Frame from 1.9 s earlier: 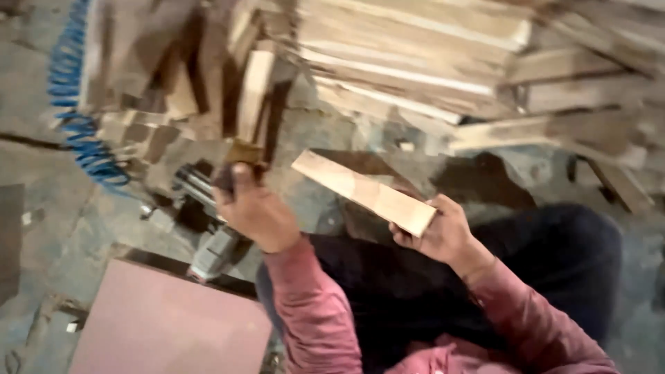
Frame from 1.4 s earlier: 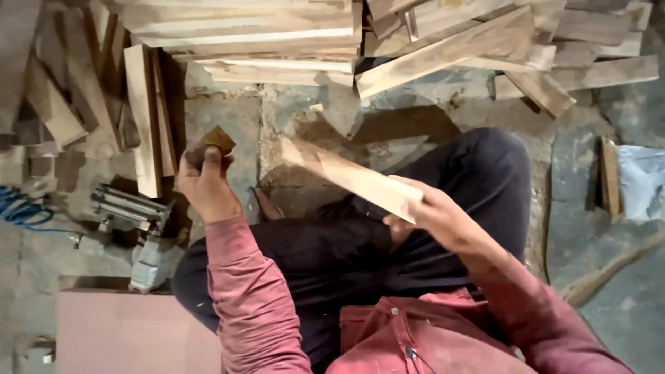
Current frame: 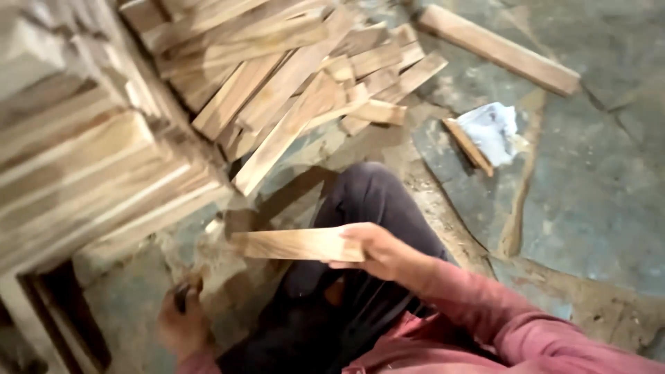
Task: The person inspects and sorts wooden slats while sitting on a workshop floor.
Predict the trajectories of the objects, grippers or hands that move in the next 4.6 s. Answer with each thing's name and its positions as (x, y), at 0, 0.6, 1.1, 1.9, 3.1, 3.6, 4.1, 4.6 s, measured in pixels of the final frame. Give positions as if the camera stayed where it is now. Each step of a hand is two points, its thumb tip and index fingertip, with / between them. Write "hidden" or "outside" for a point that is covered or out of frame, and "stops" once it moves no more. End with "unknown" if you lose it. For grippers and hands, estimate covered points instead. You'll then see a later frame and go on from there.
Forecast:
yellow scraper card with dark pad: (187, 292) (186, 293) (138, 321) outside (197, 285) (201, 279) (220, 279) (205, 271)
pale grained wooden slat: (31, 327) (31, 327) (31, 327) (48, 359) (272, 258) (274, 253) stops
left hand: (192, 288)/(185, 281) (187, 289)/(183, 280) (138, 316)/(122, 307) outside (197, 289)/(197, 282) (198, 280)/(198, 276) (215, 282)/(213, 274) (202, 276)/(199, 272)
right hand: (345, 230)/(325, 234) (206, 105)/(201, 84) outside/(108, 344) (104, 321)/(77, 349) (322, 232)/(308, 222) (322, 231)/(311, 222) stops

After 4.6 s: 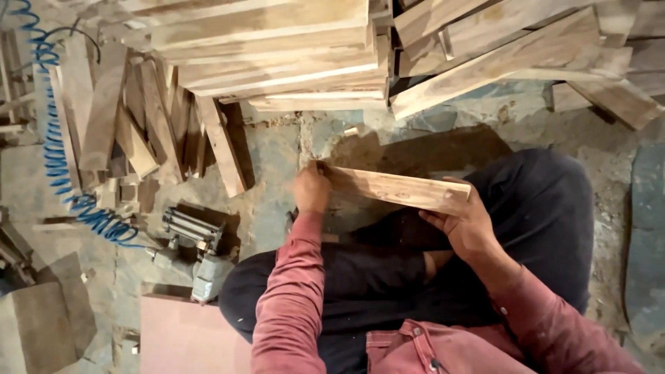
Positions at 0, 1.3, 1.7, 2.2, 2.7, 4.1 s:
yellow scraper card with dark pad: (321, 168) (263, 167) (275, 167) (270, 164) (284, 167) (211, 185)
pale grained wooden slat: (395, 188) (376, 215) (387, 218) (526, 209) outside hidden
wooden slat with a knot hole: (220, 143) (220, 143) (220, 143) (220, 143) (220, 143) (355, 221)
left hand: (317, 171)/(317, 166) (265, 169)/(261, 161) (277, 171)/(274, 162) (273, 165)/(271, 162) (288, 168)/(279, 163) (211, 189)/(205, 176)
right hand: (450, 194)/(446, 180) (445, 224)/(431, 188) (464, 205)/(429, 198) (602, 242)/(558, 224) outside (415, 211)/(379, 221)

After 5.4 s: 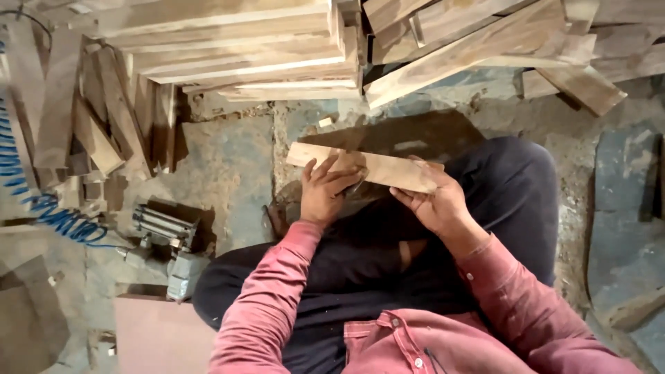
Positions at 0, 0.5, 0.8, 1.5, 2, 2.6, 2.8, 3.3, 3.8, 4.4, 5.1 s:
yellow scraper card with dark pad: (351, 185) (352, 167) (359, 173) (334, 169) (337, 171) (342, 172) (337, 169) (344, 171) (344, 172) (223, 170) (326, 175)
wooden slat with a knot hole: (363, 168) (363, 171) (360, 173) (356, 177) (359, 175) (359, 174) (357, 176) (355, 173) (351, 177) (320, 195) (335, 180)
left hand: (340, 188)/(360, 175) (337, 173)/(341, 166) (347, 176)/(349, 166) (324, 164)/(326, 157) (323, 173)/(333, 162) (328, 179)/(337, 169) (323, 171)/(326, 164) (333, 165)/(334, 158) (331, 169)/(334, 161) (230, 175)/(229, 166) (318, 174)/(321, 164)
right hand: (427, 166)/(410, 160) (419, 175)/(404, 162) (416, 171)/(403, 169) (410, 171)/(399, 167) (412, 171)/(400, 168) (413, 174)/(401, 171) (408, 174)/(398, 168) (403, 179)/(395, 171) (403, 179)/(395, 170) (389, 196)/(361, 182) (396, 166)/(384, 158)

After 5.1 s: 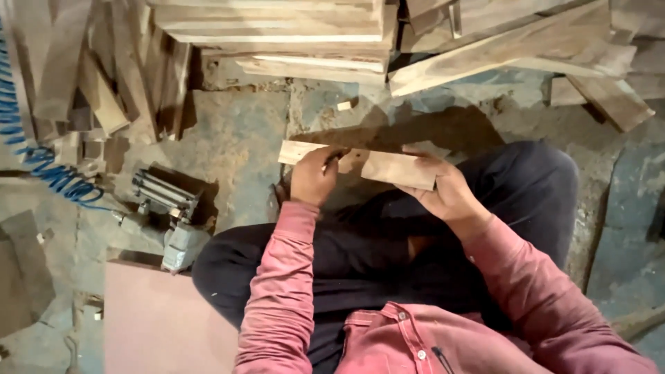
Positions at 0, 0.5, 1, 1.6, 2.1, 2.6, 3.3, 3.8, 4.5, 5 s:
yellow scraper card with dark pad: (345, 160) (359, 167) (359, 163) (377, 165) (373, 167) (300, 148) (306, 152) (309, 150) (277, 134) (288, 145)
wooden slat with a knot hole: (357, 165) (367, 163) (362, 165) (363, 165) (361, 165) (371, 160) (373, 160) (377, 163) (589, 176) outside
left hand: (336, 158)/(341, 148) (345, 180)/(357, 172) (352, 160)/(350, 157) (364, 158)/(364, 155) (360, 172)/(357, 168) (294, 149)/(297, 147) (299, 154)/(300, 149) (302, 145)/(301, 140) (284, 135)/(282, 125) (293, 141)/(293, 132)
right hand: (420, 159)/(407, 149) (424, 163)/(412, 152) (424, 168)/(412, 154) (425, 167)/(413, 151) (422, 166)/(414, 149) (429, 162)/(424, 151) (434, 165)/(426, 154) (430, 163)/(422, 153) (625, 232)/(611, 199) outside

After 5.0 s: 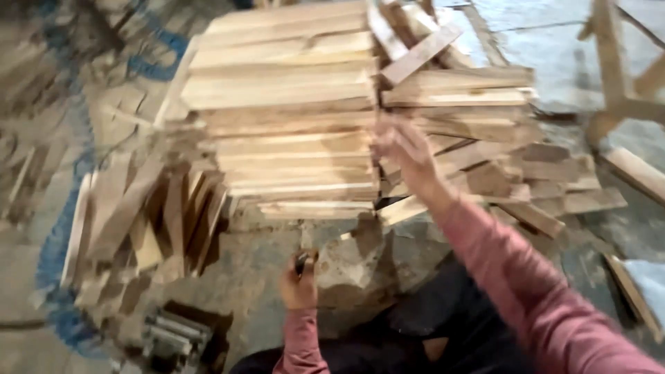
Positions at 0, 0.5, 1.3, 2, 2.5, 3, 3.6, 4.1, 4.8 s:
yellow scraper card with dark pad: (304, 261) (228, 253) (199, 279) (334, 264) (432, 270) (434, 273) (411, 270) (431, 276) (337, 256)
darker grained wooden slat: hidden hidden (294, 244) (380, 265) (392, 259) (394, 257) (386, 258) stops
left hand: (309, 257)/(308, 251) (227, 257)/(225, 250) (207, 283)/(202, 279) (336, 266)/(336, 261) (420, 274)/(434, 262) (424, 280)/(435, 265) (403, 276)/(409, 262) (428, 279)/(430, 270) (343, 261)/(345, 255)
right hand: (392, 134)/(379, 124) (227, 243)/(231, 233) (339, 260)/(335, 270) (428, 266)/(411, 269) (455, 254)/(419, 248) (451, 259)/(413, 254) (435, 264)/(404, 257) (447, 256)/(410, 246) (439, 251)/(409, 251)

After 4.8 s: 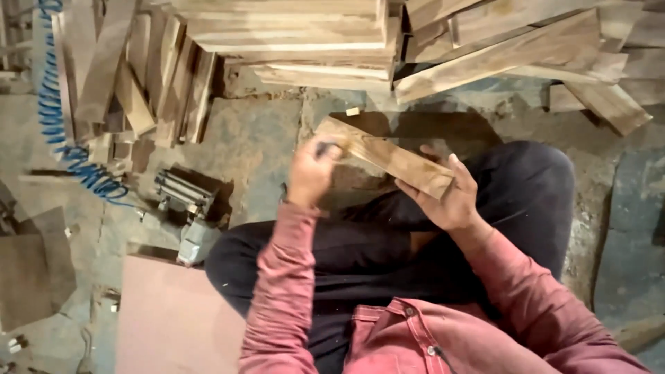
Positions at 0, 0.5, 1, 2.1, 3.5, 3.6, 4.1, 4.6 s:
yellow scraper card with dark pad: (331, 146) (262, 145) (302, 143) (287, 142) (223, 192) (227, 194) (239, 194) (241, 193)
darker grained wooden slat: (384, 158) (366, 158) (371, 178) (650, 7) hidden hidden hidden hidden
yellowish wooden slat: hidden hidden hidden hidden (174, 46) (178, 48) (202, 62) (194, 67)
wide brown wooden slat: (106, 57) (106, 57) (106, 57) (106, 57) (106, 57) (106, 57) (103, 70) (116, 75)
tan wooden slat: (133, 101) (133, 101) (133, 101) (133, 101) (133, 101) (133, 101) (144, 104) (140, 116)
left hand: (338, 153)/(342, 146) (257, 149)/(254, 143) (298, 145)/(300, 142) (281, 142)/(279, 136) (212, 199)/(220, 196) (216, 197)/(224, 193) (228, 200)/(238, 195) (230, 196)/(242, 193)
right hand: (457, 154)/(420, 148) (416, 194)/(410, 162) (423, 169)/(409, 162) (621, 63)/(642, 6) (168, 98)/(168, 79) (171, 99)/(174, 85) (195, 108)/(198, 88) (177, 110)/(180, 88)

